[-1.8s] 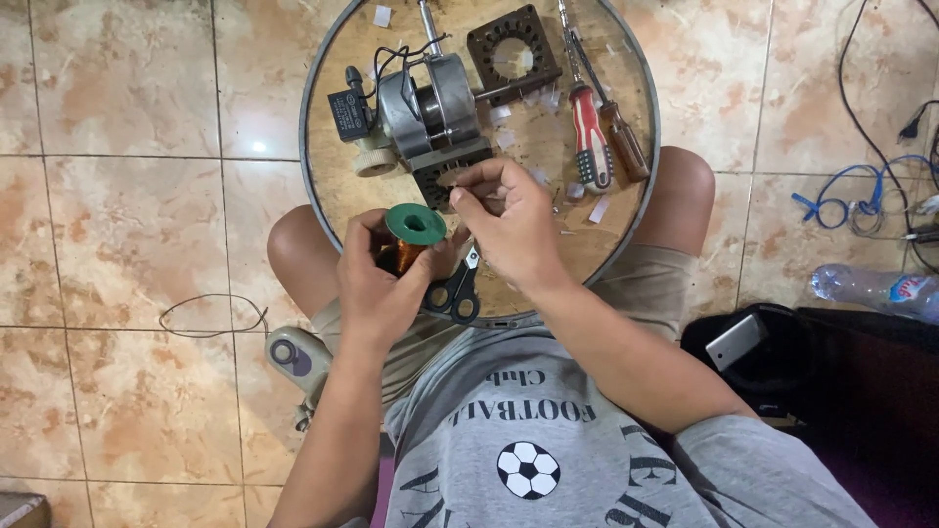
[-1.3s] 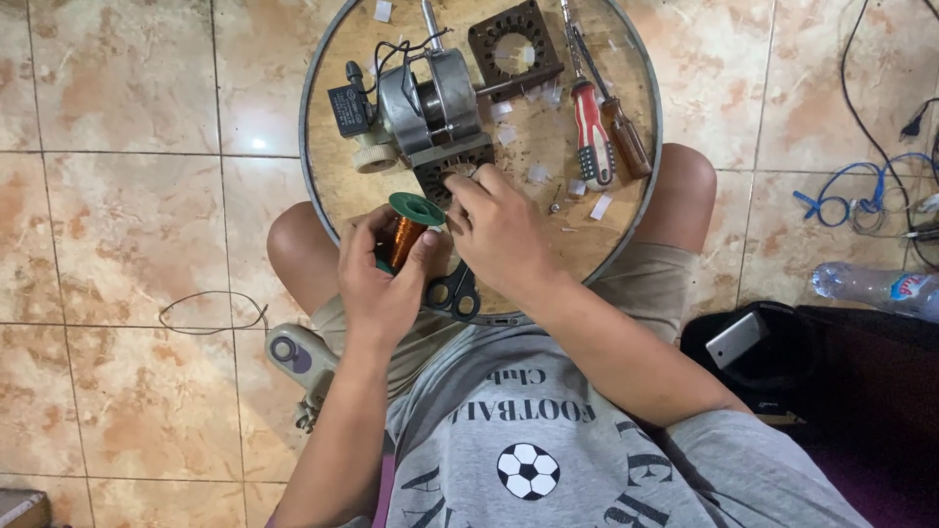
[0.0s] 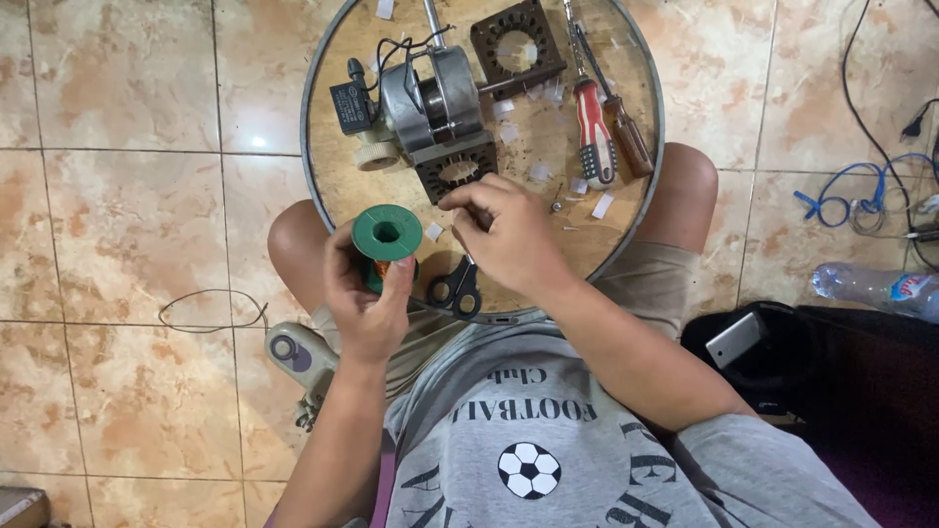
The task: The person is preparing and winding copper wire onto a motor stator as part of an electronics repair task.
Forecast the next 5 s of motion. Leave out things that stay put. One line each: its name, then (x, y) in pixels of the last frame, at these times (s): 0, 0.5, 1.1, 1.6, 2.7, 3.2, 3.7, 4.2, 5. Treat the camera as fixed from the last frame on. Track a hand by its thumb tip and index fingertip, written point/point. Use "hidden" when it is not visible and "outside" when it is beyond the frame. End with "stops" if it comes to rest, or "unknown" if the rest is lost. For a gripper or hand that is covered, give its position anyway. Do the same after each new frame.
green spool of copper wire: (389, 254) (404, 250) (388, 250) (386, 235) (388, 239) (367, 232) (364, 236) (352, 235) (347, 228)
left hand: (405, 254)/(374, 229) (419, 251)/(394, 229) (404, 248)/(377, 225) (399, 232)/(378, 212) (399, 238)/(379, 215) (375, 225)/(355, 210) (373, 231)/(352, 217) (358, 233)/(338, 222) (351, 220)/(335, 213)
right hand: (459, 210)/(441, 204) (453, 210)/(447, 184) (482, 185)/(476, 166) (461, 219)/(440, 195) (468, 219)/(450, 189) (476, 192)/(462, 169) (484, 221)/(461, 197) (469, 210)/(453, 180) (497, 214)/(488, 192)

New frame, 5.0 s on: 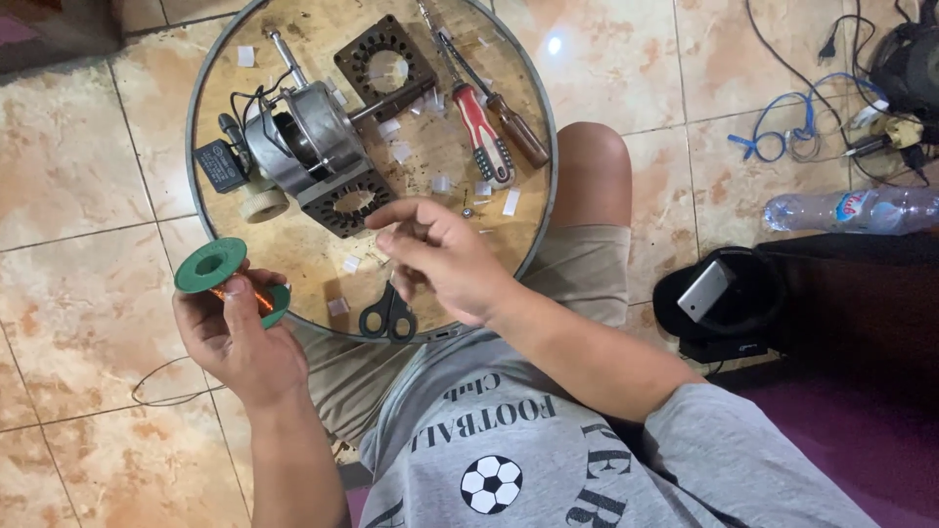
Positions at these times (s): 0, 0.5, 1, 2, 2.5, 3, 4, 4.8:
green spool of copper wire: (235, 286) (239, 285) (228, 288) (278, 264) (262, 280) (273, 273) (261, 283) (266, 279)
left hand: (236, 277)/(218, 274) (246, 280)/(224, 270) (236, 284)/(218, 268) (274, 268)/(263, 245) (258, 280)/(240, 259) (271, 272)/(257, 247) (258, 279)/(244, 261) (267, 278)/(255, 256)
right hand: (384, 239)/(372, 217) (367, 236)/(348, 212) (378, 237)/(359, 208) (368, 215)/(377, 184) (343, 246)/(340, 216) (387, 236)/(357, 213) (361, 229)/(358, 222) (355, 217)/(362, 219)

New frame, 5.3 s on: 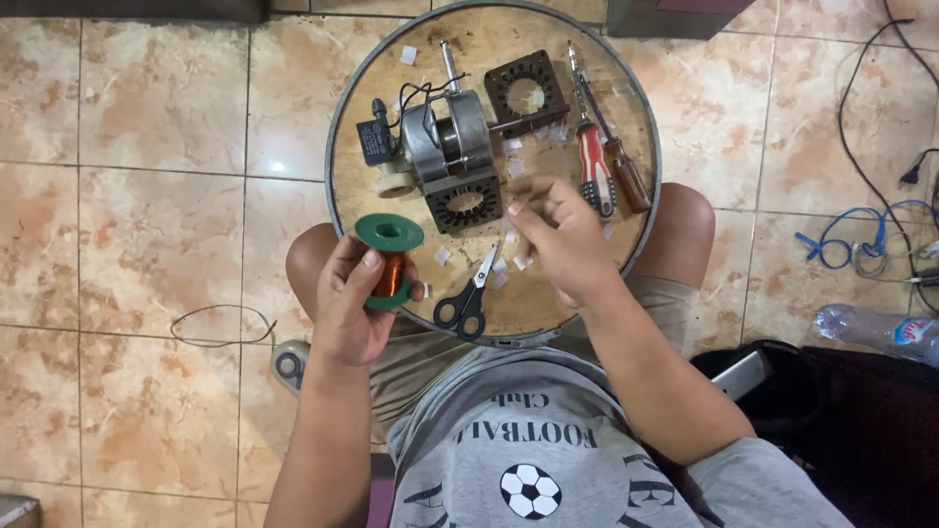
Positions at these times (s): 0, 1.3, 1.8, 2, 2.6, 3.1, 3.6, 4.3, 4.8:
green spool of copper wire: (387, 264) (424, 300) (392, 256) (415, 262) (416, 262) (416, 257) (410, 257) (422, 259) (400, 253)
left hand: (379, 253)/(387, 236) (446, 307)/(437, 287) (403, 261)/(387, 249) (423, 258)/(408, 243) (418, 261)/(418, 245) (417, 257)/(416, 241) (412, 256)/(410, 241) (428, 261)/(421, 242) (395, 252)/(395, 236)
right hand: (512, 210)/(512, 194) (443, 256)/(434, 245) (450, 259)/(466, 267) (449, 234)/(466, 251) (462, 234)/(450, 229) (466, 226)/(458, 224) (459, 253)/(460, 224) (470, 232)/(464, 223) (482, 233)/(472, 215)

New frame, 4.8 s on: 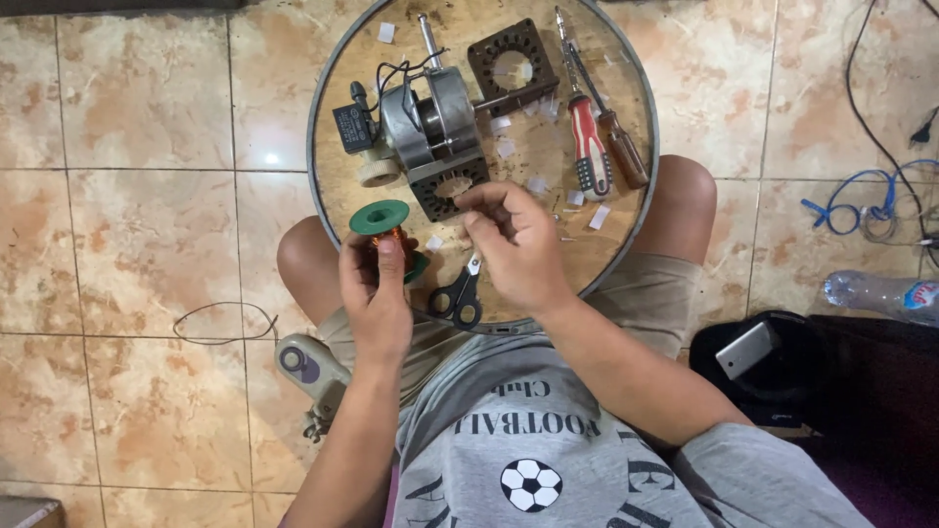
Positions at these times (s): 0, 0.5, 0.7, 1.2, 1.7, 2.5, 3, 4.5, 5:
green spool of copper wire: (389, 242) (402, 244) (413, 245) (411, 245) (395, 242) (383, 238) (371, 231) (344, 228) (319, 231)
left hand: (383, 242)/(383, 225) (405, 243)/(399, 223) (415, 242)/(408, 224) (417, 245)/(404, 227) (397, 240)/(388, 223) (370, 236)/(378, 220) (368, 230)/(365, 210) (334, 226)/(339, 211) (302, 232)/(304, 214)
right hand: (472, 217)/(461, 199) (447, 232)/(448, 208) (453, 230)/(445, 214) (460, 216)/(445, 211) (458, 214)/(442, 195) (452, 218)/(440, 198) (467, 222)/(454, 205) (466, 213)/(451, 198) (491, 207)/(475, 191)

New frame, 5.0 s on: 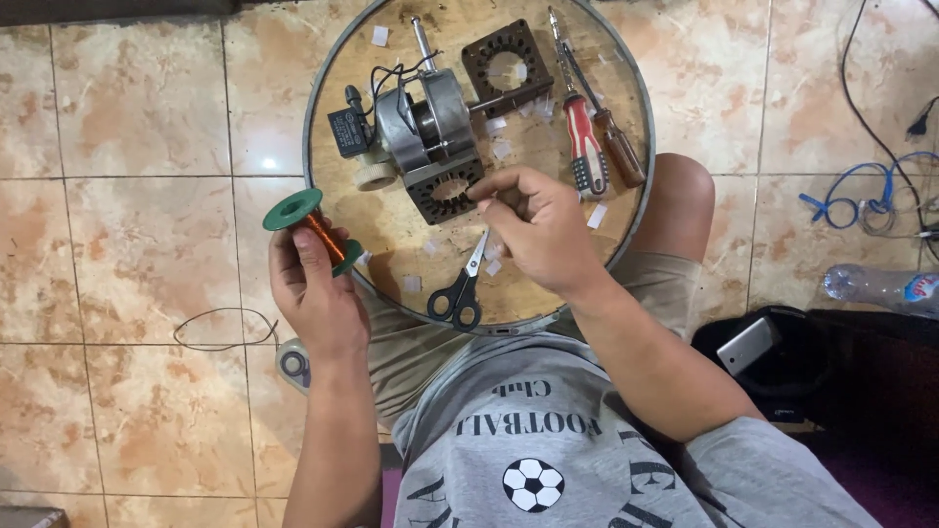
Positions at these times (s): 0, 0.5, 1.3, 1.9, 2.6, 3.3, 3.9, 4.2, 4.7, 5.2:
green spool of copper wire: (317, 235) (308, 233) (351, 232) (350, 243) (385, 325) (411, 337) (393, 265) (406, 265) (400, 254) (405, 244)
left hand: (300, 236)/(302, 217) (290, 234)/(293, 216) (338, 231)/(338, 211) (338, 238)/(344, 219) (395, 345)/(376, 304) (414, 325)/(416, 317) (352, 249)/(369, 249) (428, 270)/(398, 249) (393, 255)/(386, 233) (414, 241)/(409, 225)
right hand: (489, 208)/(473, 193) (468, 213)/(442, 192) (459, 229)/(437, 202) (550, 181)/(542, 162) (453, 330)/(442, 324) (449, 270)/(438, 270) (444, 260)/(462, 262) (450, 226)/(468, 241) (463, 218)/(456, 217) (460, 219)/(441, 198)

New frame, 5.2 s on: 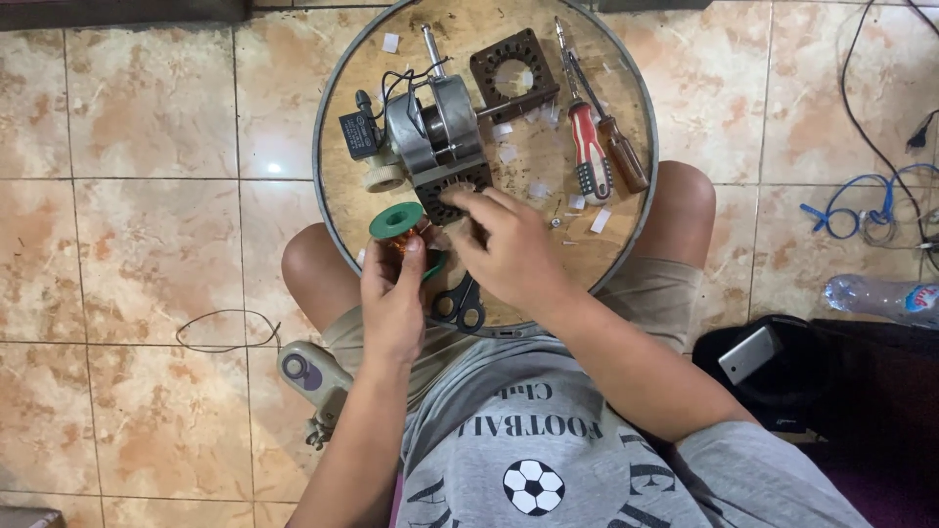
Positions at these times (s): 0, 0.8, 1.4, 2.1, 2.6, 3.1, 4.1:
green spool of copper wire: (409, 243) (401, 247) (393, 245) (398, 241) (402, 242) (372, 241) (359, 240)
left hand: (417, 241)/(413, 225) (413, 248)/(404, 238) (404, 242)/(402, 231) (393, 244)/(400, 228) (401, 239)/(409, 221) (372, 236)/(379, 217) (355, 236)/(363, 218)
right hand: (464, 220)/(445, 199) (466, 229)/(450, 222) (458, 231)/(447, 216) (460, 219)/(451, 190) (476, 235)/(460, 211) (478, 220)/(465, 213) (474, 223)/(473, 222)

